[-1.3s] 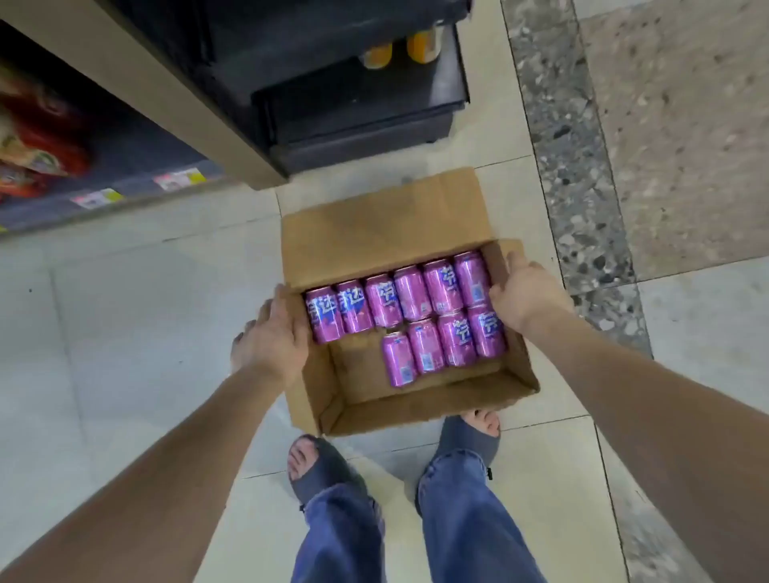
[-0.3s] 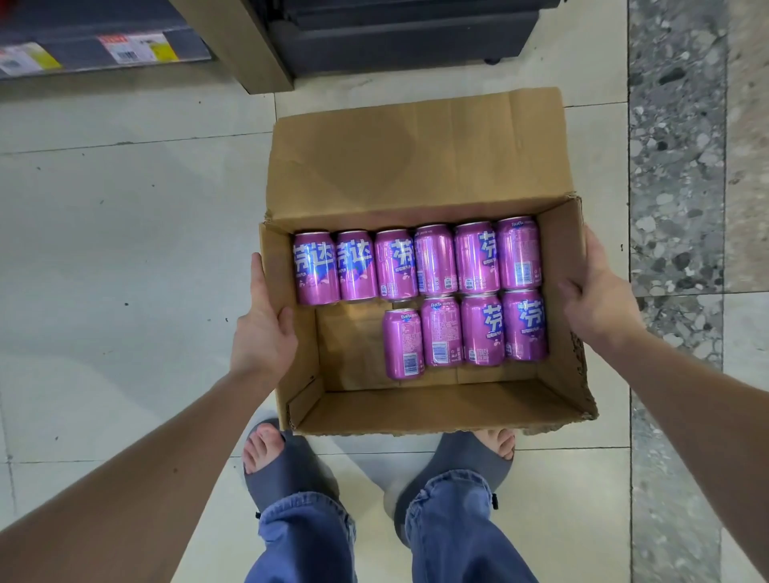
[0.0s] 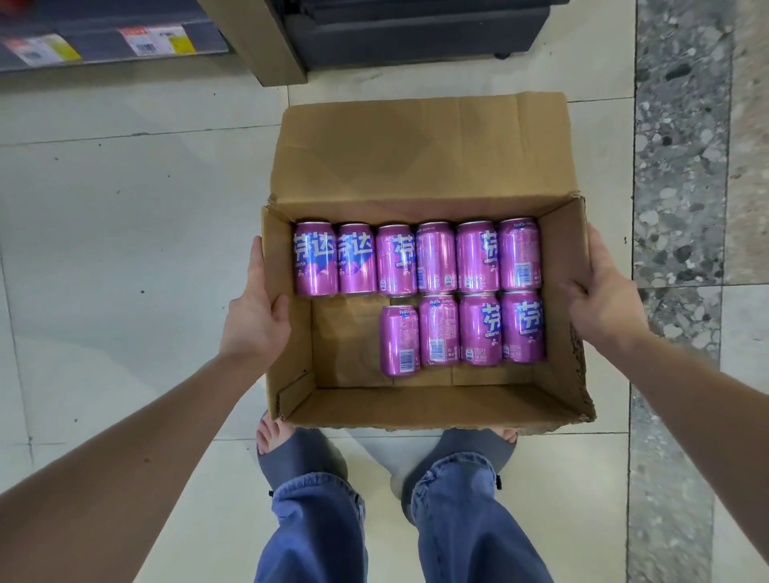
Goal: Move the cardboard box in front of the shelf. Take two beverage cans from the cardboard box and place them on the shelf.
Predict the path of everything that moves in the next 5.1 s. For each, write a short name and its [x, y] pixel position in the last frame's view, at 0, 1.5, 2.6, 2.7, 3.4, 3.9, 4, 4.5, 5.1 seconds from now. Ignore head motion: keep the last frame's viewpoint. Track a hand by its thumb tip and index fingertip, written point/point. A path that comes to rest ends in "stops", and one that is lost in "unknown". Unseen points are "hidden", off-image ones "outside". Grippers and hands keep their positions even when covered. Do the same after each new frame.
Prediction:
open cardboard box: [423, 295] outside outside outside outside outside stops
purple soda can: [400, 340] [400, 340] [400, 340] [400, 340] [400, 340] [400, 340] [400, 340] outside outside
purple soda can: [440, 328] [440, 328] [440, 328] [440, 328] [440, 328] [440, 328] [440, 328] outside outside
left hand: [282, 294]/[249, 238] outside outside outside outside outside outside outside outside
right hand: [567, 284]/[590, 223] outside outside outside outside outside outside outside outside

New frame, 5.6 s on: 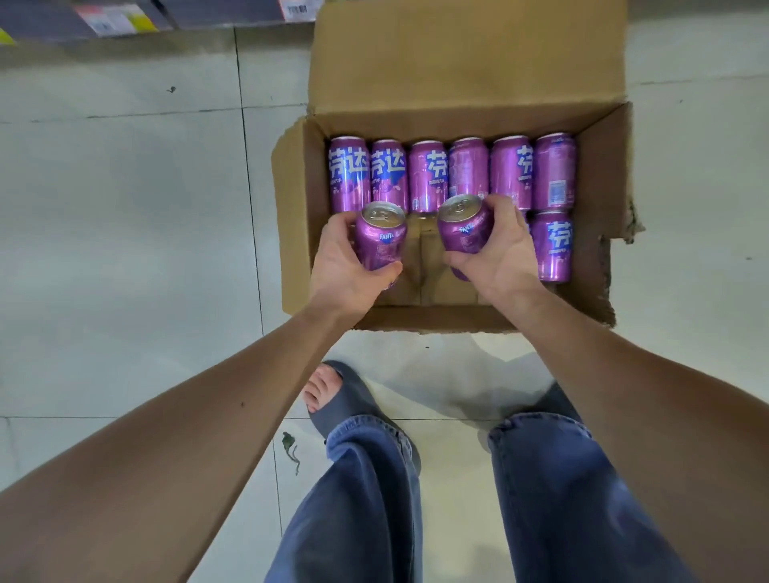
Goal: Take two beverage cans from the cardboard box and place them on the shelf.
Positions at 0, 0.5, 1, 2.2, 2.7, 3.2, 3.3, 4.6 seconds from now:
purple soda can: [464, 231] outside hidden hidden hidden hidden hidden hidden

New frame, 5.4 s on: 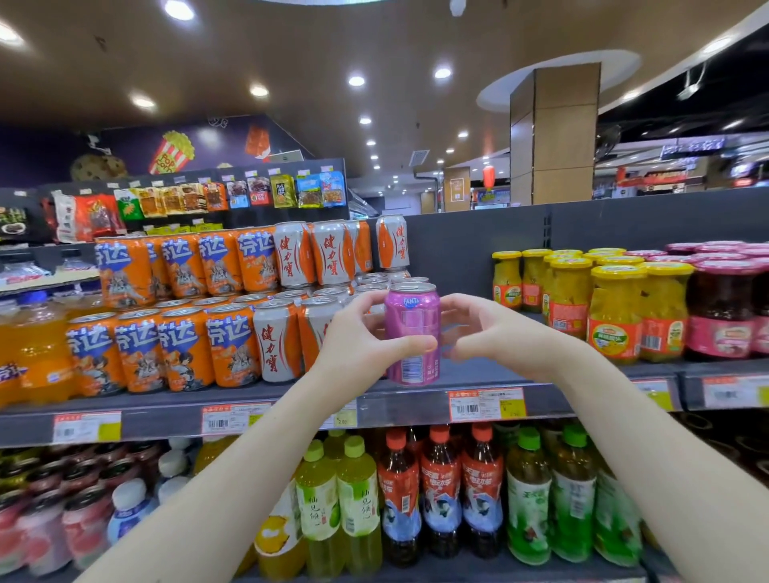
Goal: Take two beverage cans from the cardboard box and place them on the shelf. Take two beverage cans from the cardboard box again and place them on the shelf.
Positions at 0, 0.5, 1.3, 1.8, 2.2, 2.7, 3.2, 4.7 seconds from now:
purple soda can: [412, 333] [430, 327] [418, 324] stops
left hand: [436, 339]/[407, 294] [422, 321]/[400, 281] [386, 344]/[381, 319] [384, 395]/[381, 359] [564, 473]/[542, 392] outside outside outside
right hand: [444, 355]/[420, 315] [417, 354]/[431, 308] [406, 344]/[428, 309] [435, 338]/[458, 307] [620, 434]/[596, 387] outside outside outside

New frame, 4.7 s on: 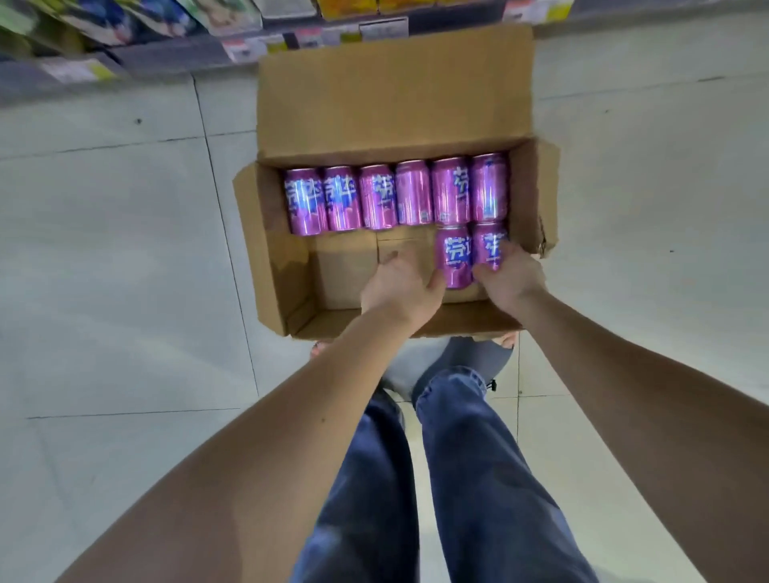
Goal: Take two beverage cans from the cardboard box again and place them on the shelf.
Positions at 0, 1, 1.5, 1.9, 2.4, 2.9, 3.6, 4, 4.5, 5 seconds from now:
purple soda can: [454, 257] [417, 259] [332, 217] hidden hidden hidden hidden hidden hidden hidden
purple soda can: [488, 246] [456, 261] [440, 205] hidden hidden hidden hidden hidden hidden hidden
left hand: [439, 266]/[419, 250] [436, 273]/[405, 255] [381, 233]/[319, 194] unknown
right hand: [474, 265]/[488, 253] [436, 263]/[464, 244] [396, 228]/[454, 166] unknown

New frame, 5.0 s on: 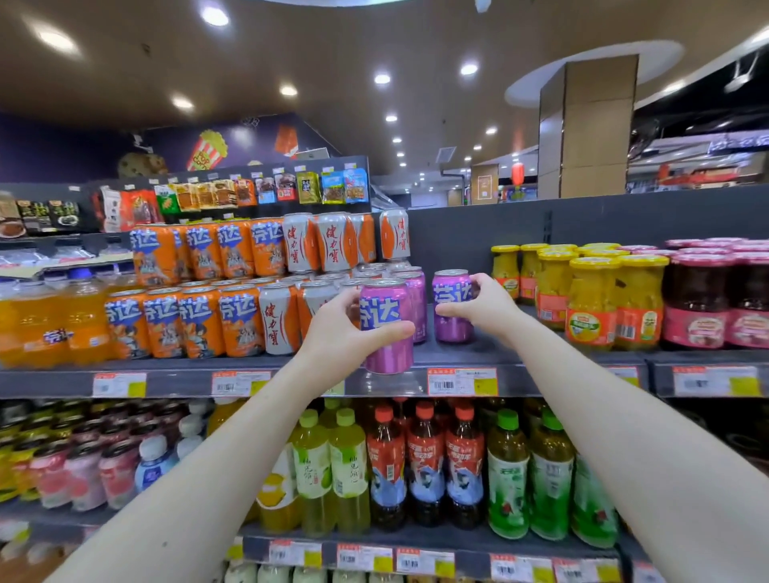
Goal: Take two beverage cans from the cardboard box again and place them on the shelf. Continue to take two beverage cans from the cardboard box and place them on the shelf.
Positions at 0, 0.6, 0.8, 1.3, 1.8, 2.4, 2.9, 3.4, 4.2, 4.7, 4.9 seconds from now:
purple soda can: [386, 326] [386, 319] [389, 320] [415, 310] [414, 311] [410, 316] [409, 315] [409, 318] [409, 318] hidden hidden
purple soda can: [453, 305] [446, 297] [445, 297] [446, 287] [446, 287] [446, 287] [446, 287] [446, 287] [446, 287] hidden hidden
left hand: [412, 323]/[389, 298] [411, 314]/[388, 289] [412, 314]/[390, 288] [443, 315]/[417, 291] [418, 289]/[381, 259] [374, 316]/[362, 296] [361, 386]/[351, 355] [404, 537]/[383, 463] outside outside outside
right hand: [434, 310]/[458, 285] [431, 302]/[452, 285] [433, 297]/[473, 280] [418, 352]/[416, 310] [396, 338]/[419, 303] [395, 342]/[414, 309] [394, 354]/[425, 313] [475, 497]/[487, 413] outside outside outside

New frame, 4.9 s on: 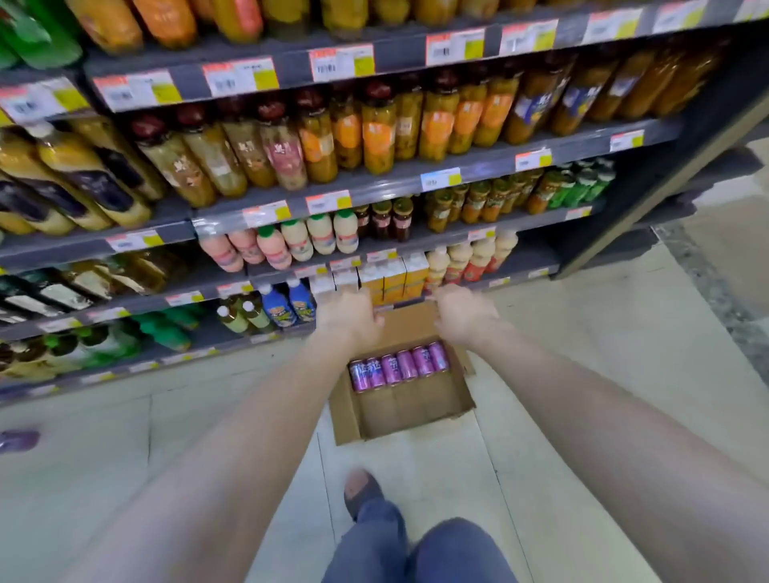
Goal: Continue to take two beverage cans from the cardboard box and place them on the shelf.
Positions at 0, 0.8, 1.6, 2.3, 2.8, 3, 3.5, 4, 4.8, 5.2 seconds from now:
purple soda can: [407, 365] [407, 365] [407, 365] [406, 363] [408, 366] [409, 367] [395, 349] [349, 297] hidden hidden
purple soda can: [423, 361] [423, 361] [423, 361] [423, 361] [425, 366] [425, 364] [417, 345] [398, 299] hidden hidden
left hand: [377, 311]/[362, 293] [402, 367]/[394, 366] [413, 364]/[393, 358] [416, 366]/[397, 360] [418, 373]/[396, 360] [419, 373]/[400, 361] [406, 358]/[389, 339] [368, 307]/[340, 277] unknown
right hand: [443, 318]/[440, 304] [431, 356]/[436, 353] [412, 359]/[425, 350] [416, 363]/[427, 350] [417, 369]/[428, 353] [418, 367]/[425, 351] [407, 349]/[417, 328] [383, 308]/[397, 272] unknown

